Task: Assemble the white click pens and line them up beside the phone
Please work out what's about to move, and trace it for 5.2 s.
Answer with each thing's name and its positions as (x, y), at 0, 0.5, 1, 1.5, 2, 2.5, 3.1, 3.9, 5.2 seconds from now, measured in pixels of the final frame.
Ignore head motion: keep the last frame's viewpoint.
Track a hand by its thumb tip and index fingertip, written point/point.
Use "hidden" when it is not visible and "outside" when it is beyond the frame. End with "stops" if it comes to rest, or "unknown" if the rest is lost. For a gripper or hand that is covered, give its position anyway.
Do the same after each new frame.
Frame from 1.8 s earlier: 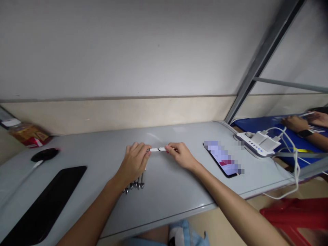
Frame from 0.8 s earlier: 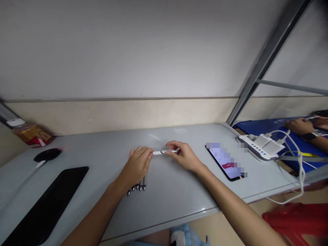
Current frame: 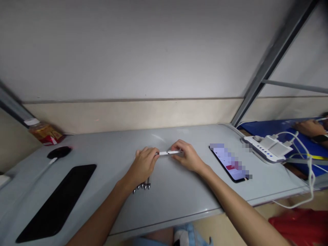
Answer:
white click pen with grey grip: (165, 153) (165, 152) (165, 151) (165, 154) (165, 154) (164, 152) (165, 154) (164, 158) (192, 148)
white click pen with grey grip: (149, 182) (149, 182) (149, 182) (149, 182) (149, 182) (149, 182) (149, 182) (149, 182) (152, 169)
right hand: (172, 156)/(171, 152) (177, 152)/(173, 151) (179, 149)/(172, 148) (171, 154)/(169, 156) (175, 148)/(177, 159) (174, 154)/(174, 152) (173, 156)/(173, 153) (172, 156)/(176, 164) (191, 133)/(189, 130)

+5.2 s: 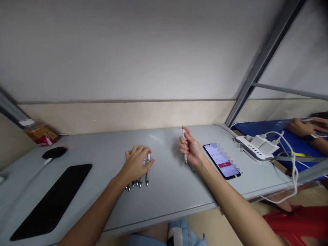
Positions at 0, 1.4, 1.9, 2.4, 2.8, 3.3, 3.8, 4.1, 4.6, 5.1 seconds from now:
white click pen with grey grip: (184, 146) (194, 159) (192, 161) (194, 170) stops
white click pen with grey grip: (148, 168) (149, 165) (149, 167) (152, 167) (158, 159) (160, 152) (159, 150) (158, 152) (160, 150) (161, 149)
left hand: (152, 159)/(151, 155) (154, 163)/(155, 163) (154, 163)/(155, 163) (157, 160)/(160, 159) (159, 161)/(161, 155) (151, 156)/(153, 160) (150, 154)/(152, 158) (152, 154)/(153, 158) (154, 154)/(154, 155) (153, 154)/(158, 150)
right hand: (184, 133)/(183, 130) (188, 145)/(188, 145) (188, 148)/(187, 149) (173, 148)/(171, 142) (169, 148)/(169, 153) (169, 147)/(173, 158) (168, 149)/(166, 149) (168, 150)/(168, 151) (169, 151)/(167, 147) (175, 149)/(171, 147)

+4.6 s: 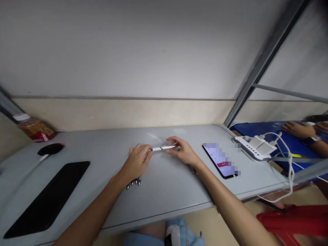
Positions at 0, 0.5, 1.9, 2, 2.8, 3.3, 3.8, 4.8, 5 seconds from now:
white click pen with grey grip: (159, 148) (160, 147) (159, 150) (158, 148) (159, 150) (159, 151) (159, 152) (185, 144) (185, 143)
white click pen with grey grip: (139, 182) (139, 182) (139, 182) (139, 182) (139, 182) (139, 182) (139, 182) (142, 167) (143, 167)
left hand: (153, 153)/(153, 154) (152, 153)/(157, 149) (153, 153)/(154, 154) (152, 152)/(153, 153) (153, 153)/(154, 155) (153, 154)/(155, 156) (151, 153)/(152, 158) (142, 154)/(143, 152) (145, 155)/(144, 152)
right hand: (168, 150)/(167, 145) (174, 148)/(170, 146) (169, 147)/(167, 146) (169, 150)/(168, 146) (169, 151)/(168, 152) (168, 151)/(169, 154) (166, 152)/(164, 153) (186, 131)/(185, 127) (185, 131)/(184, 127)

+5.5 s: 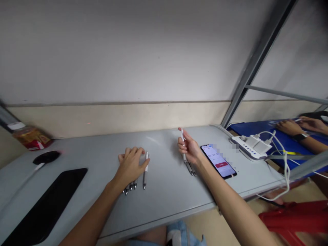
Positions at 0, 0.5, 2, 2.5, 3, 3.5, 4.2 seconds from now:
white click pen with grey grip: (183, 146) (193, 159) (193, 163) hidden hidden hidden hidden
white click pen with grey grip: (146, 171) (145, 170) (146, 168) (155, 159) (158, 154) stops
left hand: (147, 159)/(145, 158) (148, 160)/(146, 158) (147, 165)/(150, 162) (156, 161)/(156, 160) (150, 157)/(151, 161) (149, 156)/(150, 161) (152, 157)/(152, 157)
right hand: (183, 133)/(180, 131) (187, 147)/(187, 145) (186, 144)/(186, 145) (164, 154)/(164, 157) (166, 148)/(171, 160) (166, 150)/(165, 149) (167, 151)/(168, 155)

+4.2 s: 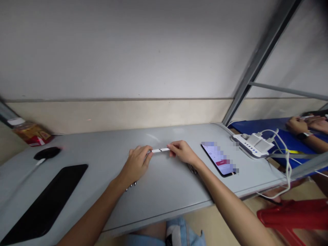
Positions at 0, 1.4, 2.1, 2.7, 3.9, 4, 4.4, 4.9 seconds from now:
white click pen with grey grip: (158, 150) (159, 149) (159, 150) (158, 151) (157, 153) (159, 149) (183, 143) (183, 145)
white click pen with grey grip: (135, 184) (135, 184) (135, 184) (135, 184) (135, 184) (135, 184) (135, 184) (137, 166)
left hand: (152, 154)/(152, 154) (151, 153)/(154, 153) (152, 154)/(153, 156) (152, 154)/(153, 155) (147, 154)/(151, 157) (152, 154)/(154, 154) (145, 152)/(144, 150) (140, 152)/(141, 149)
right hand: (167, 148)/(168, 152) (173, 147)/(167, 146) (168, 149)/(165, 150) (167, 152)/(167, 152) (166, 149)/(167, 158) (168, 145)/(168, 150) (183, 132)/(182, 127) (182, 131)/(181, 129)

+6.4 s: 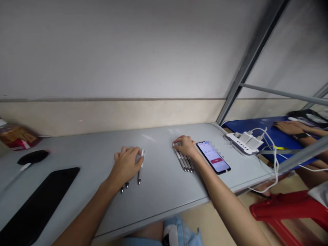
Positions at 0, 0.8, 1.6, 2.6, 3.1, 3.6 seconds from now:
white click pen with grey grip: (140, 167) (149, 160) (154, 152) (153, 151) (154, 151) (155, 148)
left hand: (142, 157)/(141, 158) (150, 159)/(151, 158) (146, 155)/(147, 158) (147, 154)/(147, 156) (147, 154)/(148, 157) (145, 154)/(151, 150)
right hand: (175, 146)/(174, 144) (158, 158)/(154, 151) (162, 147)/(166, 158) (164, 152)/(163, 147) (162, 151)/(160, 151) (171, 146)/(166, 145)

